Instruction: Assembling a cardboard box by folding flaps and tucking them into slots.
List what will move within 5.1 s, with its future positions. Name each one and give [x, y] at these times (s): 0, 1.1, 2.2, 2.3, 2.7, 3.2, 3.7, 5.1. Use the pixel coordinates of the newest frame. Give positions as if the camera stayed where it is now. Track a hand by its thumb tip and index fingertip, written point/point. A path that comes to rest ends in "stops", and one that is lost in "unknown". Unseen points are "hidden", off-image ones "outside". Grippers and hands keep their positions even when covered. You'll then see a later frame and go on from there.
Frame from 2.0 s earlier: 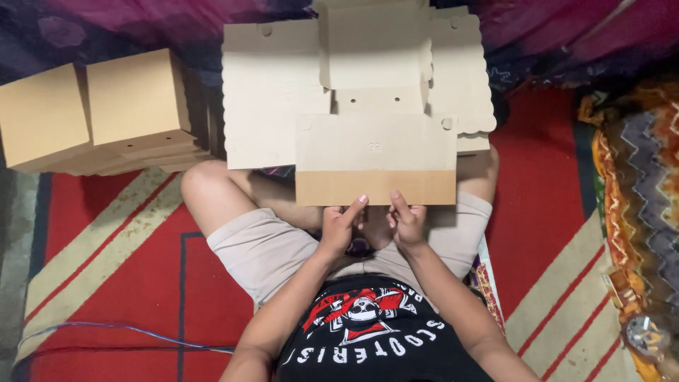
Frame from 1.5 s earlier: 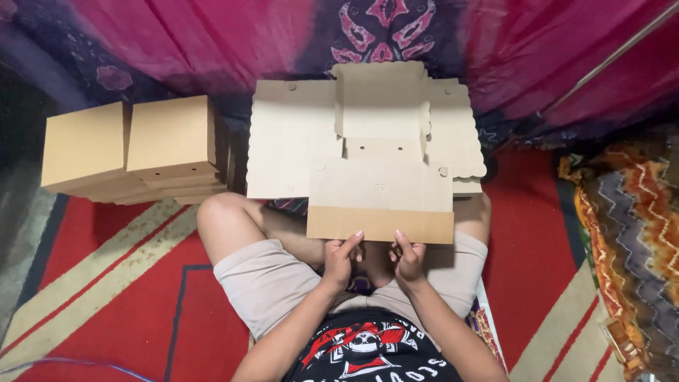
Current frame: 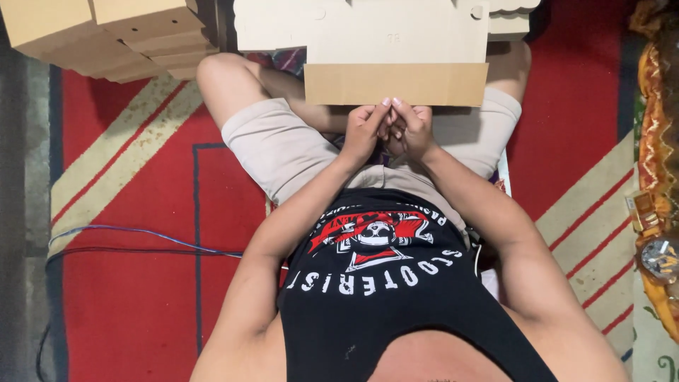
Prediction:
die-cut cardboard box blank: [394, 8] outside [406, 6] [409, 6] [388, 3] [378, 11] [395, 8] [389, 10]
left hand: [388, 101]/[392, 125] [376, 105]/[379, 128] [358, 98]/[364, 124] [368, 102]/[372, 126] [354, 99]/[360, 125] [386, 109]/[386, 136] [345, 104]/[352, 128] [370, 110]/[369, 137]
right hand: [396, 99]/[394, 123] [402, 104]/[400, 125] [414, 102]/[407, 128] [411, 102]/[402, 129] [423, 95]/[413, 123] [392, 108]/[390, 133] [414, 105]/[407, 130] [415, 108]/[407, 132]

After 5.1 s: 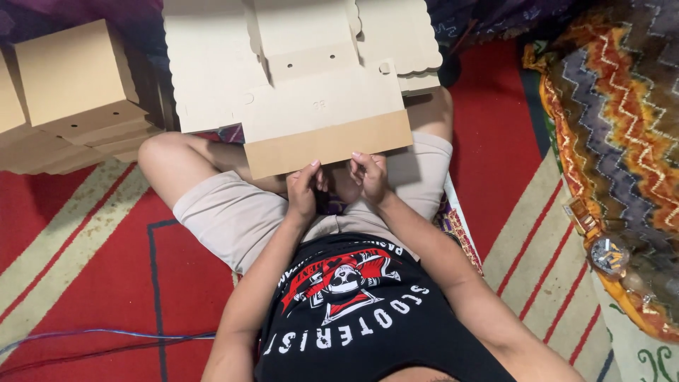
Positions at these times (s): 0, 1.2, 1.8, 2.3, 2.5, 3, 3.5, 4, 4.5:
die-cut cardboard box blank: [314, 74] [327, 74] [329, 79] [314, 75] [307, 75] [313, 83] [316, 101] [305, 75] [322, 84]
left hand: [315, 160]/[319, 184] [324, 162]/[324, 187] [332, 165]/[329, 191] [318, 160]/[308, 186] [308, 161]/[297, 187] [296, 165]/[283, 189] [269, 177]/[254, 192] [305, 161]/[258, 154] [311, 175]/[250, 143]
right hand: [355, 151]/[353, 173] [343, 160]/[343, 181] [336, 161]/[336, 183] [379, 141]/[372, 158] [398, 137]/[390, 152] [418, 126]/[399, 133] [411, 126]/[385, 122] [354, 146]/[350, 139] [346, 175]/[346, 172]

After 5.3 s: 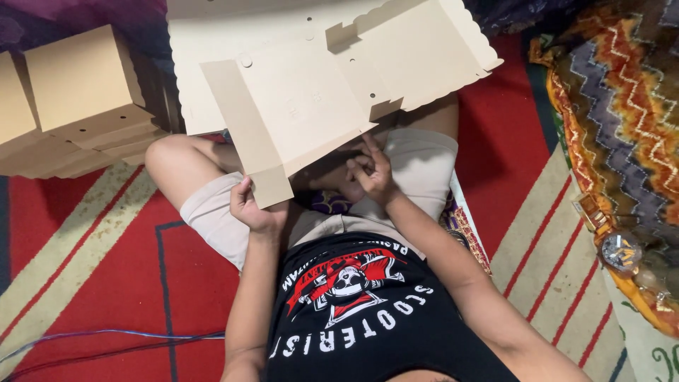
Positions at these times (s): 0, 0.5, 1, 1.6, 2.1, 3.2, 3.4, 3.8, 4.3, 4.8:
die-cut cardboard box blank: [349, 83] [349, 86] [353, 89] [351, 83] [392, 110] [368, 115] [360, 99] [351, 90] [354, 83] [352, 79]
left hand: [247, 186]/[247, 157] [262, 174]/[266, 154] [297, 163]/[286, 145] [296, 140]/[303, 140] [324, 148]/[326, 159] [297, 155]/[303, 169] [299, 150]/[306, 165] [297, 145]/[309, 160] [306, 142]/[316, 149] [317, 143]/[327, 155]
right hand: [351, 161]/[364, 129] [364, 152]/[364, 151] [365, 158]/[364, 156] [353, 155]/[347, 147] [345, 154]/[343, 174] [339, 147]/[361, 128] [337, 140]/[362, 128] [338, 133]/[353, 132] [320, 133]/[328, 160] [342, 124]/[344, 145]

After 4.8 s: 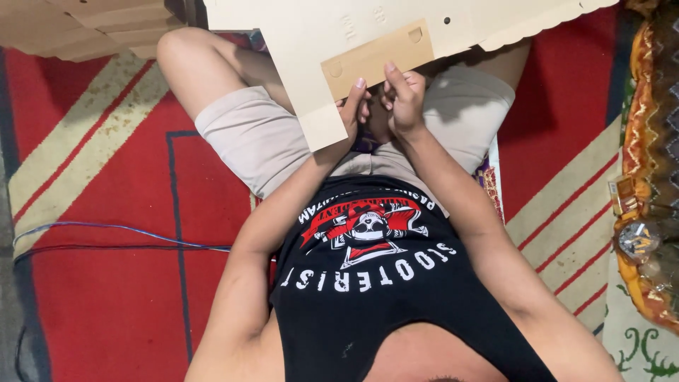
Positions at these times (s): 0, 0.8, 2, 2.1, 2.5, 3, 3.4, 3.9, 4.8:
die-cut cardboard box blank: [418, 11] [415, 18] [407, 38] [405, 38] [403, 38] [411, 34] [409, 34] [426, 40] [403, 26]
left hand: [360, 82]/[368, 99] [357, 94]/[366, 116] [377, 88]/[377, 112] [374, 91]/[376, 112] [358, 88]/[363, 108] [337, 82]/[345, 98] [335, 83]/[344, 98] [353, 90]/[360, 106] [311, 81]/[339, 93]
right hand: [391, 66]/[388, 92] [383, 78]/[381, 109] [386, 81]/[376, 111] [384, 82]/[374, 111] [391, 83]/[381, 111] [398, 80]/[387, 108] [395, 81]/[385, 108] [374, 91]/[373, 108] [393, 81]/[389, 90]

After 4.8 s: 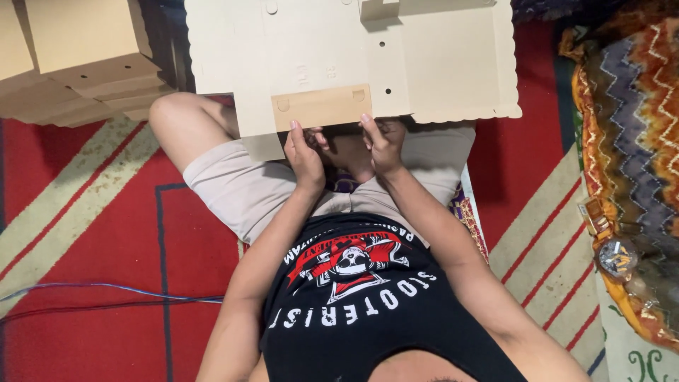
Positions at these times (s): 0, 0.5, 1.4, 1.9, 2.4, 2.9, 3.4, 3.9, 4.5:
die-cut cardboard box blank: [368, 69] [371, 65] [386, 63] [395, 62] [404, 55] [421, 54] [431, 52] [420, 56] [408, 59]
left hand: [290, 120]/[317, 129] [296, 126]/[310, 119] [309, 134]/[282, 116] [334, 149]/[283, 120] [305, 128]/[278, 120] [328, 131]/[324, 132] [334, 131]/[340, 141] [314, 131]/[336, 144] [288, 129]/[316, 139]
right hand: [365, 115]/[362, 124] [368, 113]/[368, 119] [392, 104]/[390, 112] [402, 105]/[401, 117] [406, 101]/[405, 108] [348, 120]/[354, 138] [337, 127]/[341, 137] [388, 106]/[381, 129] [413, 111]/[424, 96]

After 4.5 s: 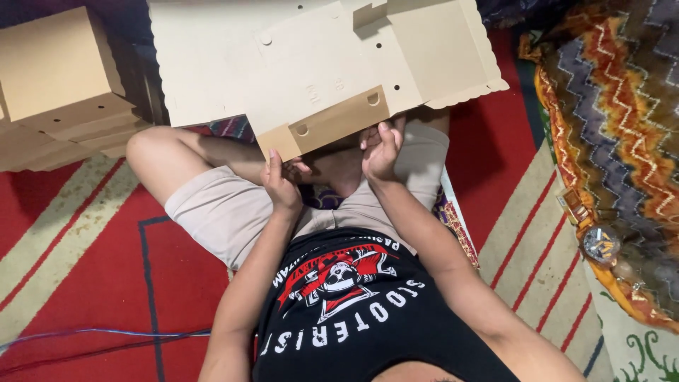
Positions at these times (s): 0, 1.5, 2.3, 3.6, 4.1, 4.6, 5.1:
die-cut cardboard box blank: [373, 71] [363, 84] [311, 79] [304, 89] [307, 94] [307, 95] [300, 92]
left hand: [264, 149]/[293, 157] [265, 141]/[288, 163] [211, 143]/[234, 152] [314, 129]/[318, 139] [316, 136]/[320, 146] [315, 137]/[319, 147] [310, 133]/[313, 144]
right hand: [385, 120]/[394, 104] [388, 122]/[372, 144] [350, 119]/[350, 127] [341, 126]/[344, 146] [327, 137]/[334, 152] [327, 137]/[335, 155] [337, 135]/[346, 150]

